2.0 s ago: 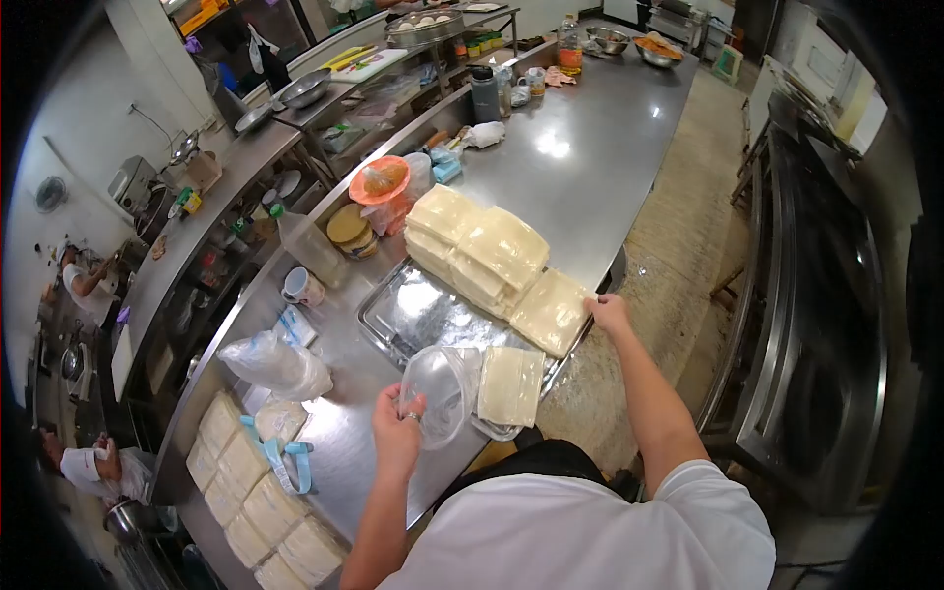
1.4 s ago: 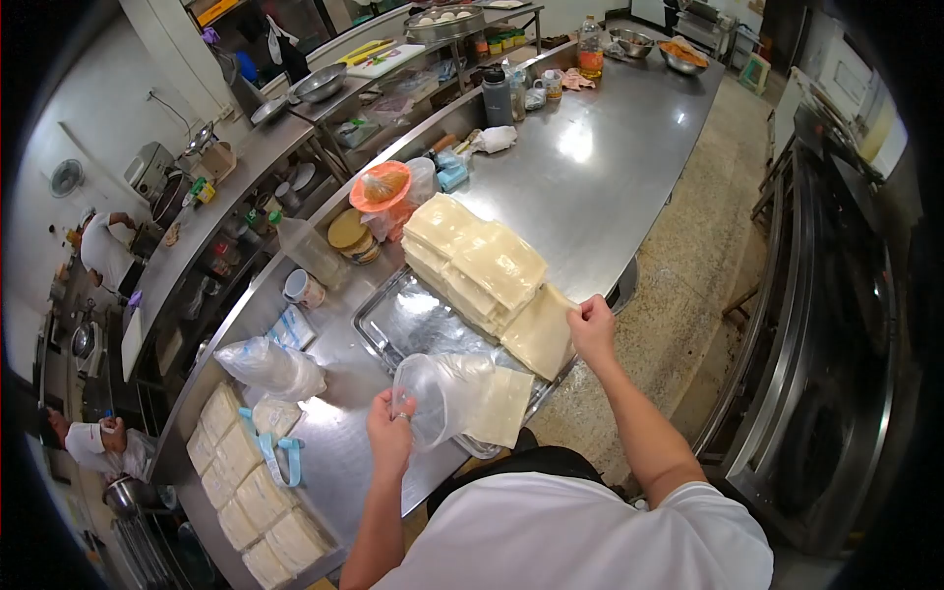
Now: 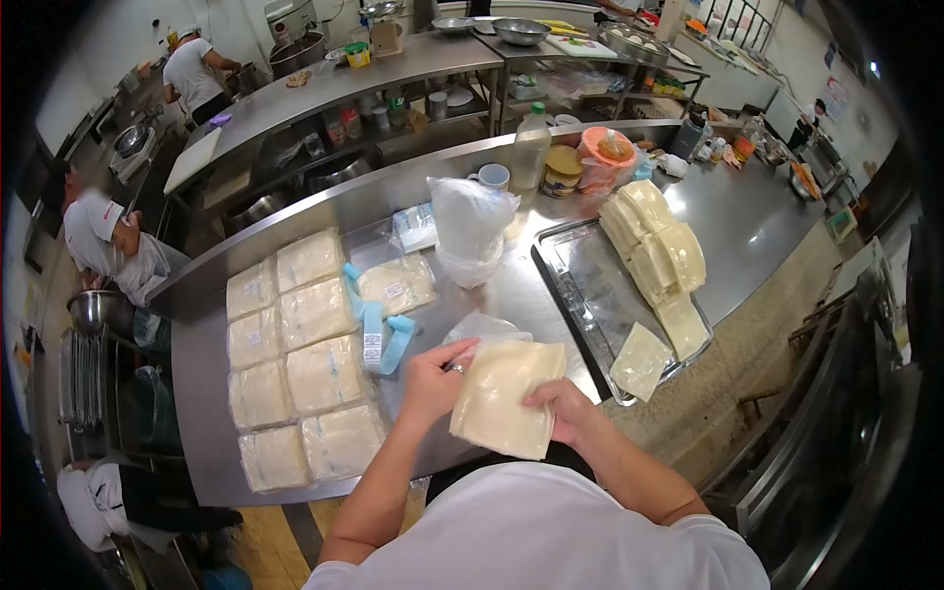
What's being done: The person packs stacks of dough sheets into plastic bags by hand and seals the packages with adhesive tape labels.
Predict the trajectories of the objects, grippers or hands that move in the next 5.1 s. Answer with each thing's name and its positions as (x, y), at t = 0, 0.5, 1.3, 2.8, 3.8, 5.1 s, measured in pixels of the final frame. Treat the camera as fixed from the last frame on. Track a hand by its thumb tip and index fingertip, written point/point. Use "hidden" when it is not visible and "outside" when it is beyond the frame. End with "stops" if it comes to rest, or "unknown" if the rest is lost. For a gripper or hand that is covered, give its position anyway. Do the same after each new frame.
stack of pale dough sheets: (507, 395) (515, 365) (519, 364) (498, 379) (489, 363) (476, 373)
clear plastic bag: (478, 336) (460, 343) (482, 336) (473, 378) (487, 364) (476, 374)
left hand: (470, 357)/(472, 341) (463, 384)/(458, 378) (515, 313)/(514, 307) (535, 359)/(531, 357) (528, 405)/(516, 408) (549, 367)/(547, 365)
right hand: (527, 401)/(501, 380) (524, 362)/(513, 348) (514, 377)/(511, 355) (517, 363)/(500, 363) (496, 371)/(489, 382) (500, 363)/(483, 368)

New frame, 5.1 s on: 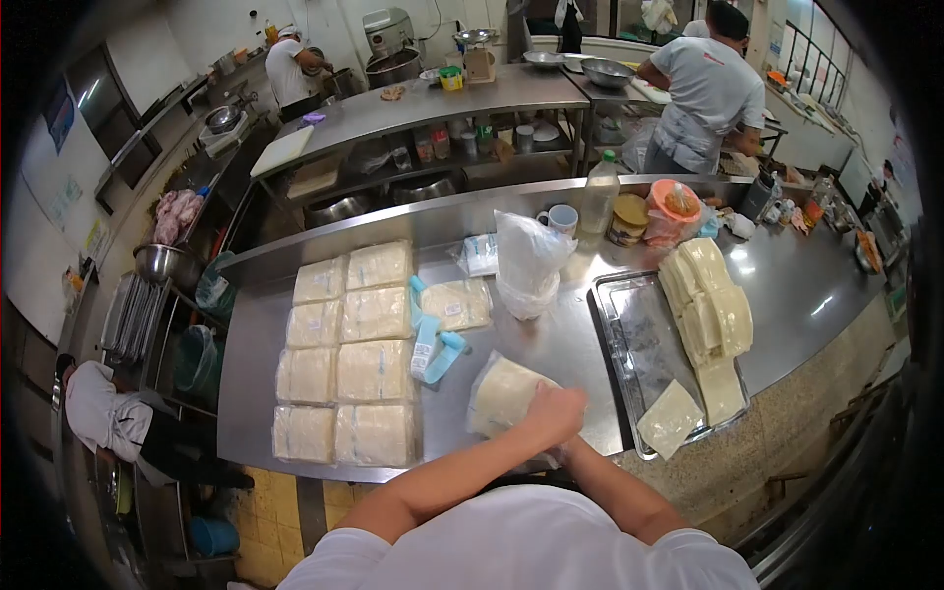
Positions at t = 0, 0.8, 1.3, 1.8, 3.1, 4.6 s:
stack of pale dough sheets: (510, 398) (530, 405) (540, 412) (540, 413) (530, 381) (530, 414)
clear plastic bag: (509, 398) (538, 408) (547, 415) (545, 416) (531, 388) (530, 414)
left hand: (577, 405)/(576, 403) (516, 371)/(512, 384) (512, 376)/(515, 387) (506, 388)/(508, 400) (497, 399)/(502, 393) (555, 455)/(547, 423)
right hand: (534, 394)/(518, 396) (576, 379)/(536, 382) (595, 387)/(548, 387) (593, 391)/(545, 390) (574, 399)/(573, 393) (566, 417)/(571, 401)

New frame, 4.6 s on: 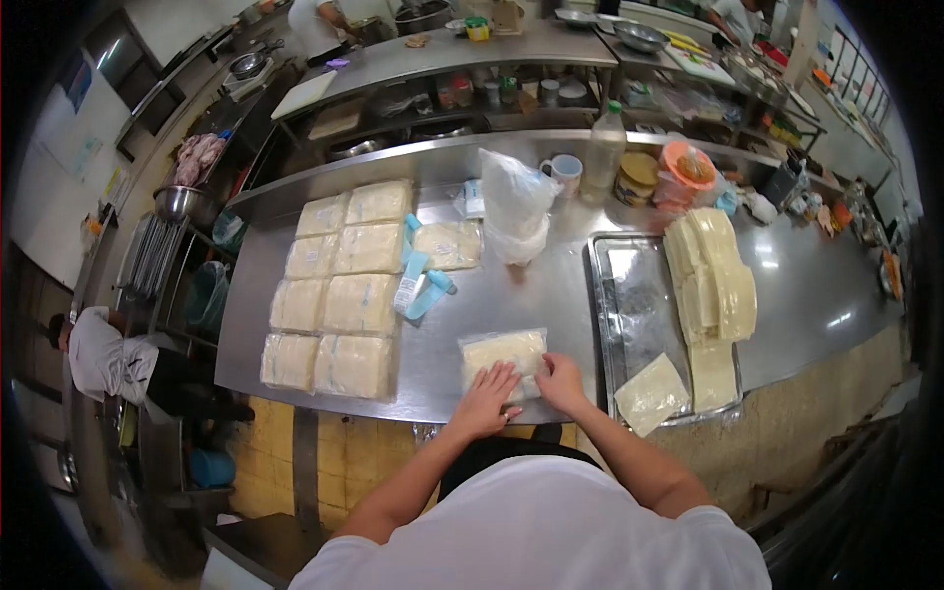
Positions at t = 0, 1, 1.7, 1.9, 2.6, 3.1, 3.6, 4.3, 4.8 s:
stack of pale dough sheets: (503, 363) (347, 318) (297, 246) (310, 255) (322, 241) stops
clear plastic bag: (503, 363) (347, 318) (297, 246) (310, 255) (322, 241) stops
clear plastic bag: hidden hidden hidden hidden hidden (471, 184) (513, 155) (620, 349) (618, 365)
left hand: (520, 410)/(518, 374) (309, 312)/(337, 305) (272, 247)/(277, 242) (286, 261)/(287, 258) (345, 317)/(348, 309) (421, 304)/(426, 296) (491, 333)/(495, 330) (608, 342)/(605, 332) (603, 345)/(604, 337)
right hand: (539, 371)/(548, 356) (339, 321)/(350, 318) (303, 240)/(309, 239) (319, 253)/(329, 244) (367, 298)/(376, 303) (487, 150)/(503, 135) (532, 118)/(534, 117) (691, 383)/(704, 382) (741, 367)/(748, 366)

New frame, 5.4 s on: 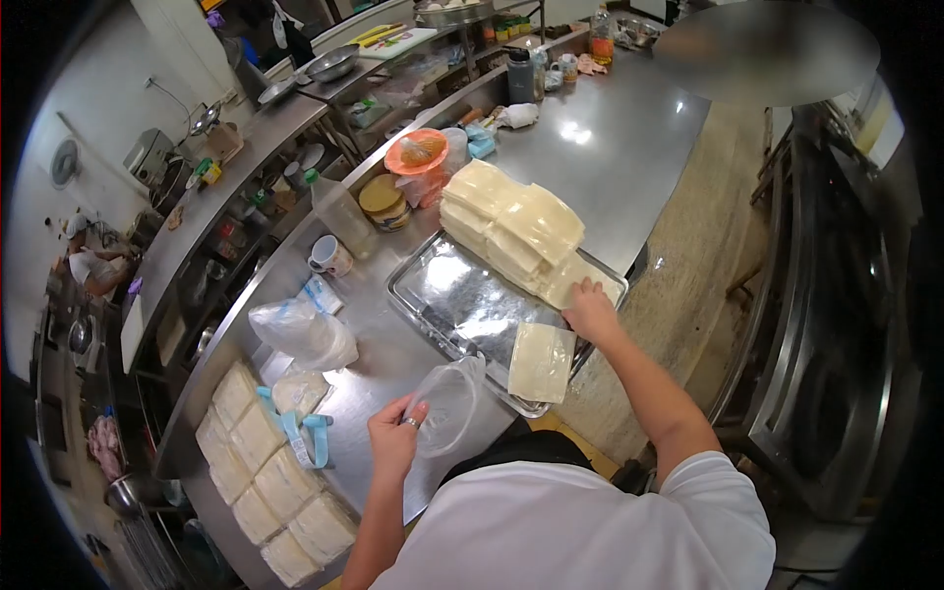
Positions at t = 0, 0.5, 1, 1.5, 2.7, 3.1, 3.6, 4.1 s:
stack of pale dough sheets: (581, 288) (587, 284) (618, 264) (558, 322) (470, 364) (461, 360) (442, 376) (428, 417)
clear plastic bag: (448, 404) (400, 446) (438, 404) (437, 345) (433, 374) (417, 378) (424, 395) (406, 433)
left hand: (425, 406)/(421, 393) (382, 450)/(378, 439) (404, 407)/(408, 401) (411, 347)/(406, 339) (436, 412)/(430, 413) (448, 421)/(443, 424) (428, 396)/(421, 393) (450, 421)/(447, 412)
right hand: (569, 318)/(580, 283) (566, 295)/(570, 281) (641, 262)/(623, 244) (593, 324)/(558, 298) (467, 372)/(465, 348) (464, 371)/(456, 350) (438, 402)/(428, 381) (423, 420)/(416, 410)

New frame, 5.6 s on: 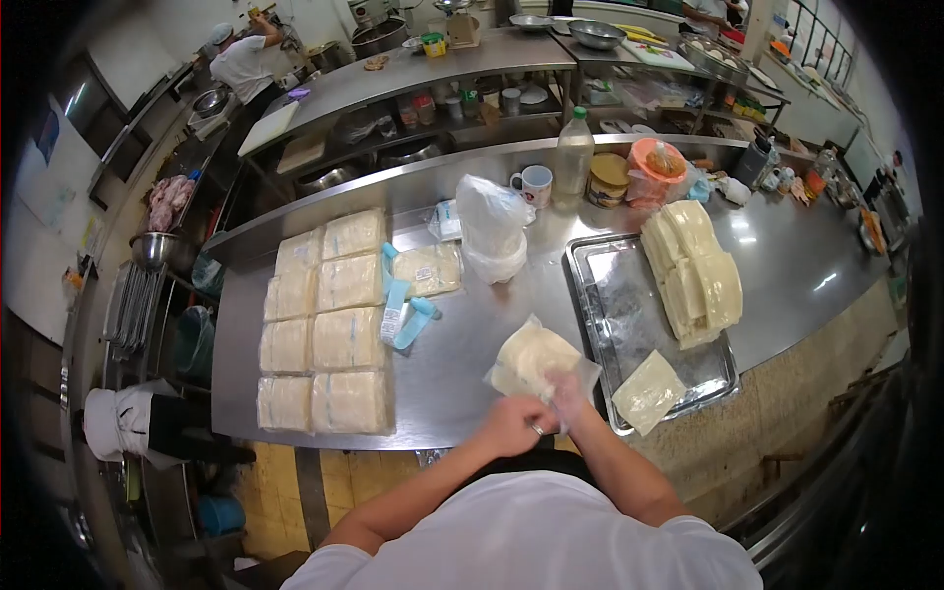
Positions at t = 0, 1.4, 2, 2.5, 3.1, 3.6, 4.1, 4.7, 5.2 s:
stack of pale dough sheets: (537, 363) (481, 348) (465, 352) (465, 340) (475, 373) (484, 383) (484, 383) (477, 375) (432, 376)
clear plastic bag: (540, 369) (486, 359) (464, 364) (467, 357) (476, 383) (483, 396) (483, 393) (477, 377) (432, 376)
left hand: (551, 413)/(542, 414) (418, 361)/(420, 378) (452, 401)/(445, 378) (421, 388)/(429, 375) (452, 362)/(444, 342) (452, 348)/(451, 347) (460, 428)/(454, 442) (478, 430)/(484, 392) (431, 377)/(444, 379)
right hand: (544, 368)/(531, 366) (479, 359)/(481, 345) (482, 410)/(484, 389) (508, 384)/(506, 377) (499, 374)/(506, 348) (508, 394)/(525, 381) (508, 430)/(513, 440) (515, 393)/(525, 388) (430, 362)/(434, 354)

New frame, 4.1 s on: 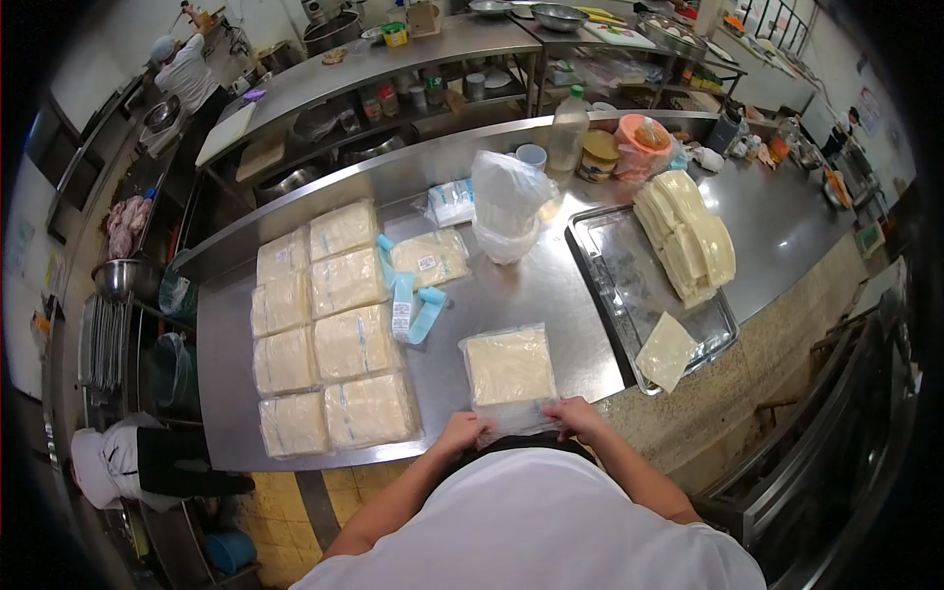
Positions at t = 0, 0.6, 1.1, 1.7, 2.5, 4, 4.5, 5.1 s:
stack of pale dough sheets: (509, 367) (503, 360) (466, 368) (350, 343) (276, 256) stops
clear plastic bag: (509, 378) (504, 361) (466, 368) (350, 343) (276, 256) stops
left hand: (492, 417)/(487, 434) (519, 415)/(519, 375) (464, 369)/(474, 369) (305, 341)/(338, 323) (256, 275)/(254, 274) (369, 403)/(370, 395) (409, 416)/(409, 409) (403, 403)/(404, 396)
right hand: (544, 410)/(549, 419) (544, 372)/(552, 365) (475, 352)/(475, 342) (362, 356)/(355, 349) (288, 245)/(297, 241) (403, 315)/(405, 300) (421, 277)/(418, 261) (411, 317)/(420, 298)

